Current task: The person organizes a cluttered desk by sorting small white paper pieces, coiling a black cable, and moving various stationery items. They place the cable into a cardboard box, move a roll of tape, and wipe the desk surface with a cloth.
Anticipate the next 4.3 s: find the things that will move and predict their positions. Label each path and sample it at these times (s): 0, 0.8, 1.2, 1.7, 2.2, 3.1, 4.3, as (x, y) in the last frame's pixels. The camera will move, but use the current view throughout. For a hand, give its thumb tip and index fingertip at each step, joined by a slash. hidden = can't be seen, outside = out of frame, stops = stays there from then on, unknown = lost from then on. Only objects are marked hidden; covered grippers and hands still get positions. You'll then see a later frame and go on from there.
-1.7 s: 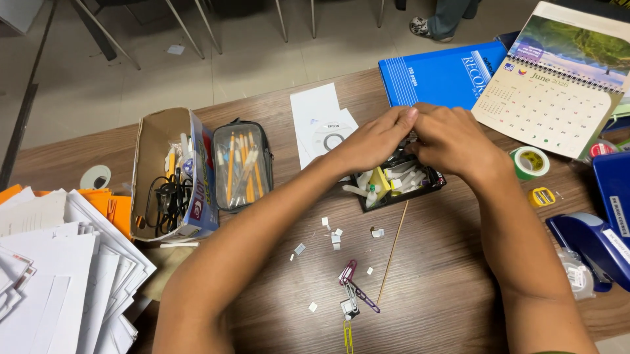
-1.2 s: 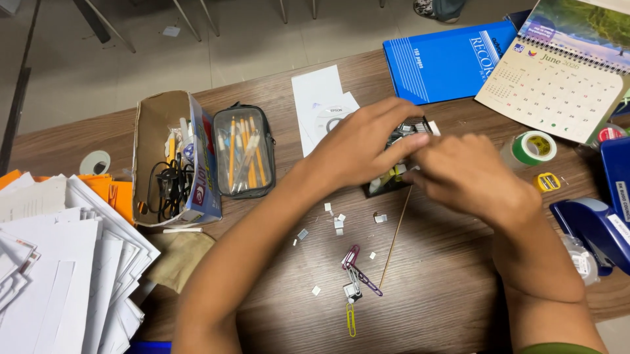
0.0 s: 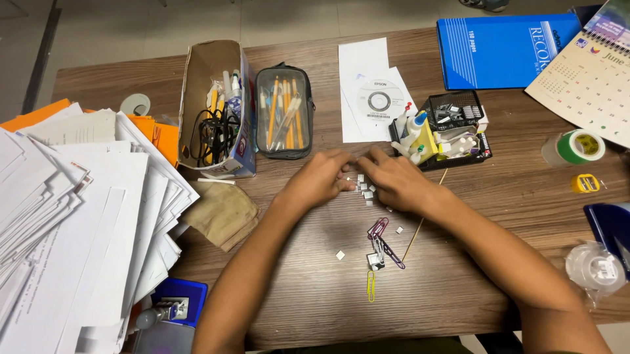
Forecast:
bunch of small silver staple pieces: (365, 188) (358, 195) (366, 200) (369, 196) (364, 201) (364, 198) (365, 206)
left hand: (355, 190)/(355, 163) (334, 228)/(338, 228) (362, 210)/(358, 178) (372, 218)/(369, 178) (366, 211)/(364, 192) (362, 209)/(367, 188) (357, 224)/(365, 188)
right hand: (383, 188)/(362, 158) (394, 237)/(396, 223) (393, 217)/(387, 183) (384, 210)/(376, 182) (375, 205)/(373, 190) (371, 205)/(366, 186) (456, 110)/(460, 105)

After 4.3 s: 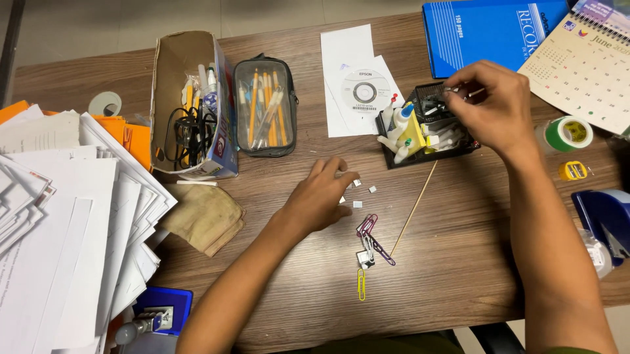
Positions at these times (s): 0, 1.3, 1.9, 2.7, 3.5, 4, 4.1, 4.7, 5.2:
bunch of small silver staple pieces: (356, 194) (360, 190) (360, 189) hidden (317, 167) (301, 160) (305, 160) (296, 160) (288, 160)
left hand: (349, 212)/(356, 175) (358, 205)/(362, 176) (360, 199)/(354, 185) (355, 184)/(335, 176) (311, 143)/(328, 146) (300, 135)/(299, 152) (302, 137)/(304, 150) (266, 129)/(266, 151) (280, 135)/(282, 152)
right hand: (449, 92)/(453, 86) (375, 200)/(373, 176) (370, 200)/(363, 178) (363, 190)/(356, 177) (323, 176)/(314, 159) (346, 192)/(335, 181) (340, 185)/(338, 179) (309, 158)/(303, 144) (328, 158)/(322, 150)

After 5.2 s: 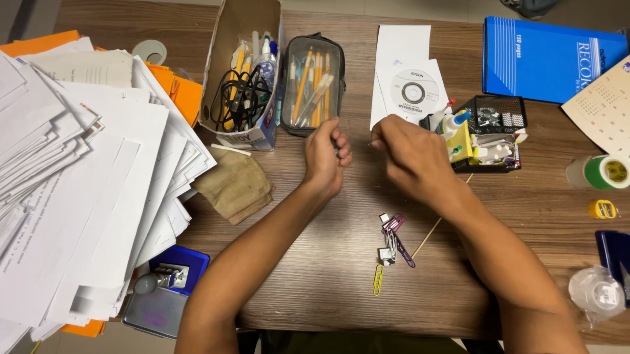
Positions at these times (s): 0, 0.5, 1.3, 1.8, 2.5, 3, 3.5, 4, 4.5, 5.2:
bunch of small silver staple pieces: (335, 145) hidden hidden (353, 150) (358, 159) (361, 163) (364, 167) hidden hidden hidden
left hand: (334, 118)/(332, 136) (370, 134)/(356, 150) (379, 189)/(367, 190) (373, 157)/(371, 156) (368, 134)/(374, 143) (353, 125)/(342, 142) (386, 163)/(367, 174) (383, 226)/(395, 218) (450, 167)/(444, 165) (506, 107)/(517, 100)
right hand: (385, 150)/(382, 140) (396, 170)/(393, 157) (397, 181)/(385, 161) (397, 185)/(387, 164) (391, 171)/(380, 155) (372, 190)/(374, 175) (406, 198)/(393, 177) (407, 210)/(400, 193) (453, 166)/(470, 156) (533, 108)/(543, 103)

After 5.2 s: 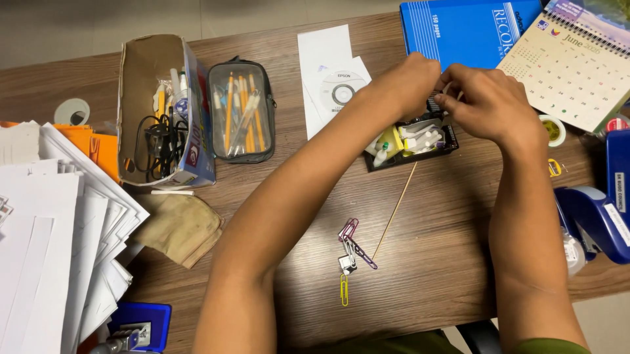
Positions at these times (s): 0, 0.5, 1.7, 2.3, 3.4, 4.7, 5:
bunch of small silver staple pieces: hidden (427, 89) hidden (414, 118) stops
thin wooden stick: (395, 211) (395, 211) (395, 211) (395, 211) (300, 131) (147, 139) (147, 139)
chain of pink, white and purple paper clips: (351, 242) (351, 242) (351, 242) (351, 242) (351, 242) (365, 219) (355, 206)
left hand: (419, 100)/(429, 90) (422, 92)/(427, 89) (417, 99)/(434, 94) (362, 199)/(365, 197) (291, 124)/(302, 115) (360, 231)/(352, 216) (343, 205)/(347, 202)
right hand: (440, 97)/(450, 89) (431, 99)/(440, 83) (448, 110)/(458, 91) (406, 229)/(399, 221) (329, 188)/(309, 181) (372, 221)/(359, 205) (359, 210)/(358, 198)

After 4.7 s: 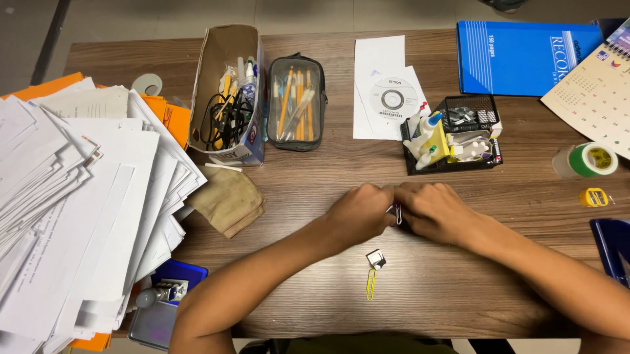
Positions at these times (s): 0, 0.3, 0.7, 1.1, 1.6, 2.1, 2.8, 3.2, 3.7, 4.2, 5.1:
chain of pink, white and purple paper clips: (396, 212) (388, 199) (379, 179) (368, 154) (376, 148) (345, 151) hidden hidden hidden hidden hidden
black and white binder clip: (376, 259) (376, 259) (376, 259) (376, 259) (376, 259) (376, 259) (376, 259) (384, 248) (394, 234) (385, 176) (216, 85)
strip of silver staples: hidden (385, 218) (385, 218) (385, 218) (385, 218) (385, 218) (386, 219) (395, 223) (487, 106) (463, 113) (463, 113)
left hand: (394, 220)/(387, 205) (380, 193)/(384, 191) (383, 178)/(379, 175) (351, 146)/(358, 149) (358, 154)/(364, 154) (349, 144)/(356, 138) (309, 139)/(277, 108) (382, 266)/(383, 258) (390, 241)/(404, 231) (390, 186)/(398, 172) (202, 96)/(202, 73)
right hand: (405, 213)/(394, 197) (395, 199)/(396, 189) (392, 178)/(393, 169) (391, 164)/(400, 155) (395, 155)/(400, 140) (350, 176)/(362, 144) (383, 228)/(370, 199) (399, 227)/(392, 207) (485, 112)/(499, 104) (416, 195)/(410, 172) (227, 92)/(228, 70)

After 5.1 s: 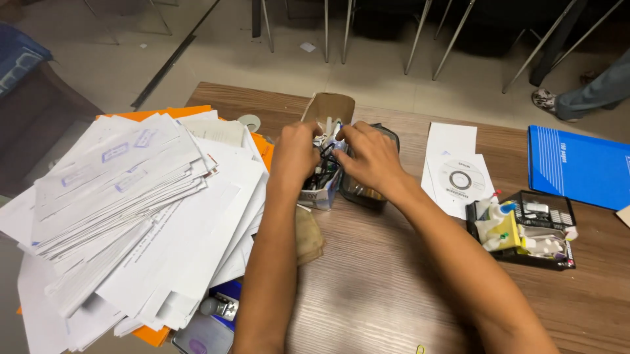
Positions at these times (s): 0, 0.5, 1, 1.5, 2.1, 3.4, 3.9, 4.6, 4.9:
yellow paper clip: (420, 349) (420, 349) outside outside (444, 287) hidden hidden hidden hidden
left hand: (312, 149)/(318, 132) (331, 146)/(334, 132) outside/(441, 352) outside (440, 282)/(444, 278) (331, 172)/(332, 163) (468, 220)/(486, 200) (472, 251)/(478, 241) (431, 235)/(439, 229)
right hand: (337, 152)/(343, 135) (341, 146)/(342, 133) (416, 179)/(418, 167) (455, 232)/(458, 215) (474, 303)/(471, 278) (400, 245)/(403, 212) (521, 288)/(517, 260) (466, 295)/(471, 273) (434, 266)/(438, 254)

